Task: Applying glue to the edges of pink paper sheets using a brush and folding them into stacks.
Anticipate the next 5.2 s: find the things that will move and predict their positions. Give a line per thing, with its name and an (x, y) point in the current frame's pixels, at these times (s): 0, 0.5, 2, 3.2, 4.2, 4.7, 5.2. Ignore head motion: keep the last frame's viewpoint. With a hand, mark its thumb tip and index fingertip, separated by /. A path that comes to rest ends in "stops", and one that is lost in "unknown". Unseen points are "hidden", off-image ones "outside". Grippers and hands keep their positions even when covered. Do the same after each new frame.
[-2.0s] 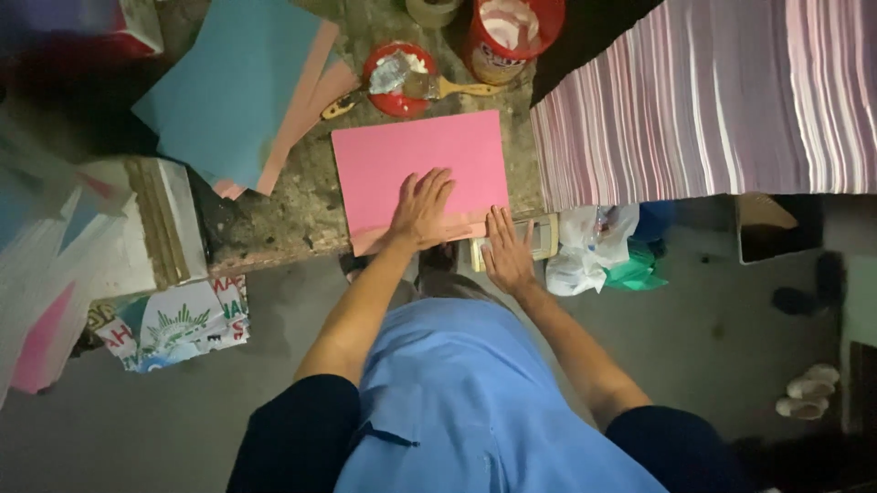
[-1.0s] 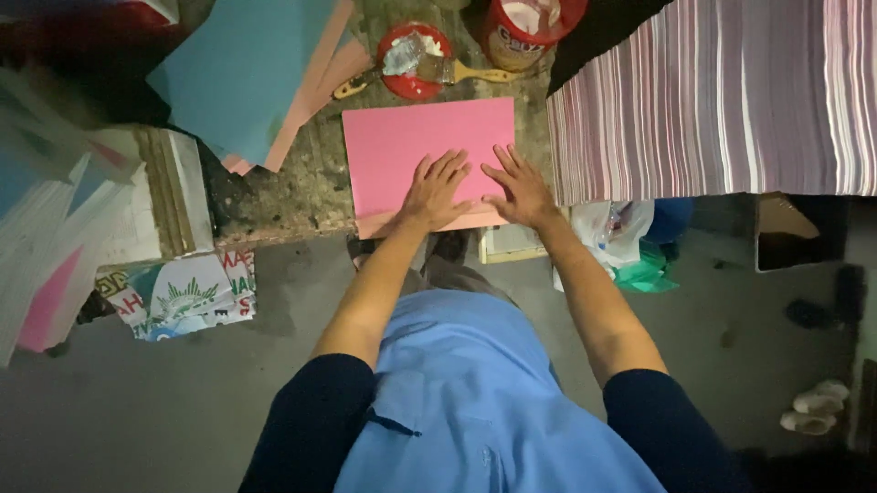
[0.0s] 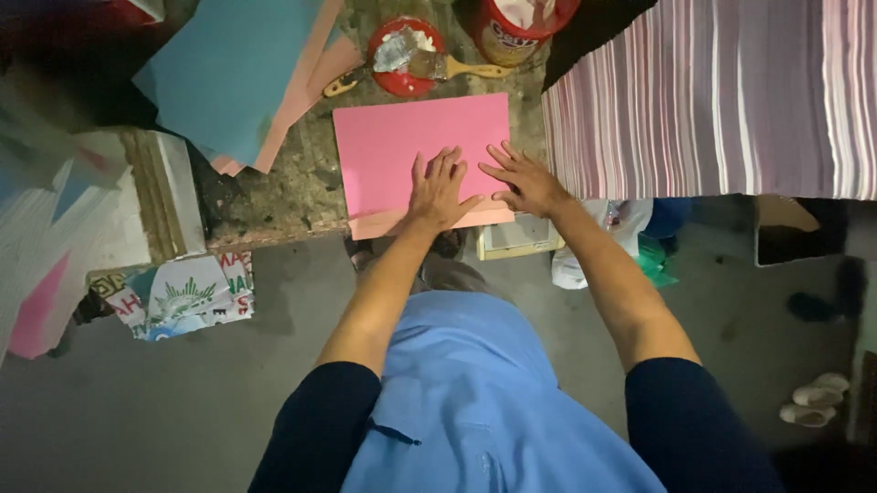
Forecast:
left hand: (482, 198)/(465, 164) (484, 198)/(465, 166) (360, 239)/(350, 207) (341, 231)/(341, 211) (336, 218)/(340, 204) (344, 215)/(348, 202) (360, 210)/(362, 183)
right hand: (492, 200)/(478, 167) (499, 212)/(481, 169) (446, 228)/(441, 213) (351, 225)/(350, 218) (361, 225)/(361, 212) (384, 208)/(390, 199) (391, 248)/(384, 218)

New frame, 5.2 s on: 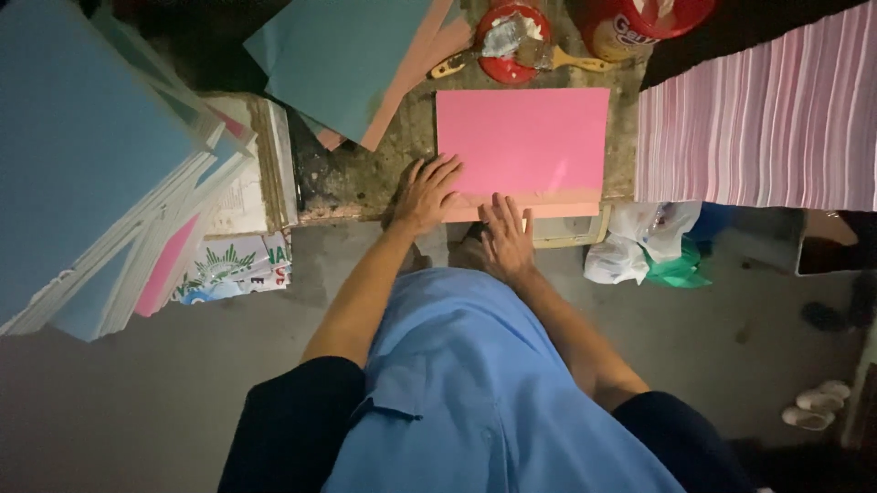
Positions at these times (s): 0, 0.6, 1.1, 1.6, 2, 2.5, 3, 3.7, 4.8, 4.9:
left hand: (459, 193)/(464, 167) (480, 203)/(481, 156) (472, 203)/(478, 161) (450, 186)/(474, 161) (459, 207)/(473, 167) (494, 205)/(497, 153) (495, 199)/(497, 151) (505, 198)/(501, 148) (510, 192)/(506, 145) (510, 191)/(506, 146)
right hand: (482, 232)/(482, 203) (477, 203)/(496, 148) (478, 209)/(495, 148) (481, 206)/(494, 148) (481, 208)/(497, 149) (491, 212)/(502, 146) (496, 213)/(506, 145) (509, 212)/(524, 142) (532, 192)/(545, 141) (534, 198)/(545, 143)

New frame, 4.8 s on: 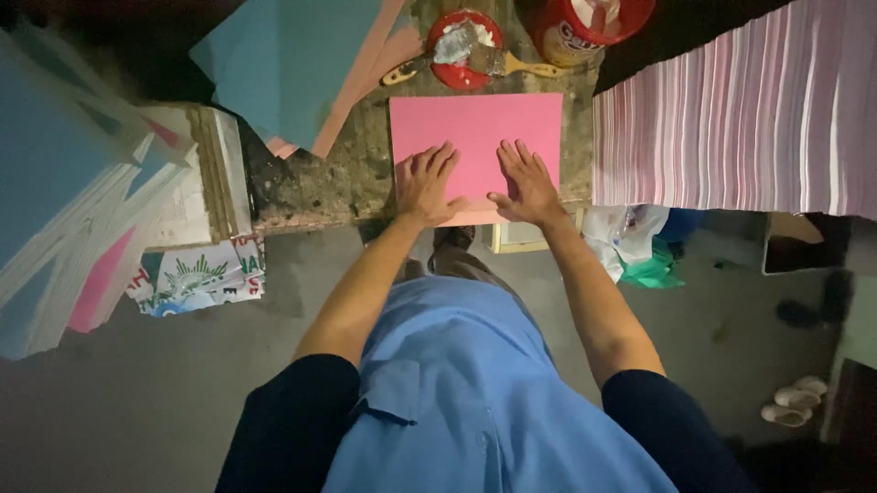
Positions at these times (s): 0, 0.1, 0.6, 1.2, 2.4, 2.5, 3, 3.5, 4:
left hand: (465, 200)/(459, 153) (465, 199)/(459, 154) (475, 200)/(458, 154) (467, 203)/(457, 155) (421, 201)/(437, 177) (421, 212)/(432, 177) (407, 209)/(425, 182) (409, 202)/(425, 180) (451, 241)/(468, 214)
right hand: (487, 200)/(497, 148) (489, 205)/(498, 150) (496, 199)/(504, 149) (508, 199)/(517, 156) (554, 194)/(543, 170) (550, 194)/(543, 166) (551, 201)/(543, 173) (446, 243)/(439, 215) (486, 228)/(498, 197)

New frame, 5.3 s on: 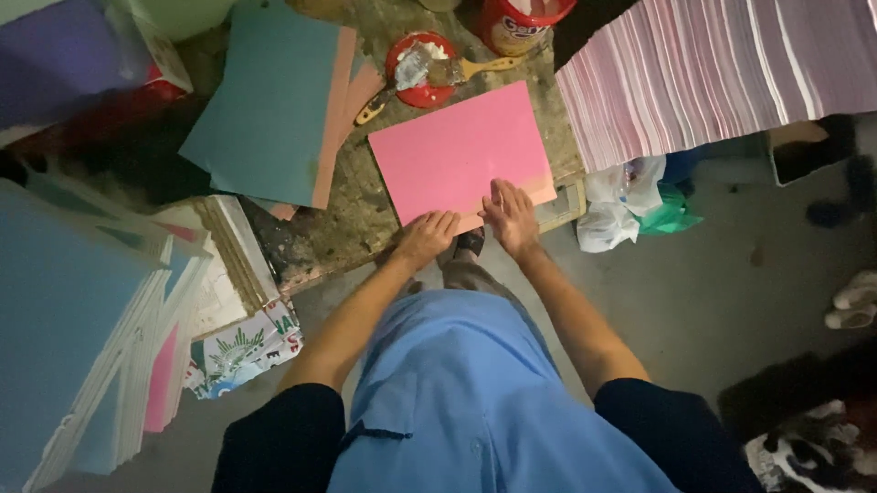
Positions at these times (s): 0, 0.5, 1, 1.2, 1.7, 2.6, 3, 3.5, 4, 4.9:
left hand: (448, 226)/(457, 218) (445, 232)/(453, 225) (411, 239)/(408, 212) stops
right hand: (484, 212)/(480, 196) (508, 209)/(502, 196) (455, 222)/(454, 211) (427, 236)/(419, 220) (483, 209)/(473, 197) (493, 215)/(492, 223) (434, 222)/(423, 230) (483, 198)/(472, 203) (548, 173)/(538, 179) (478, 214)/(477, 202)

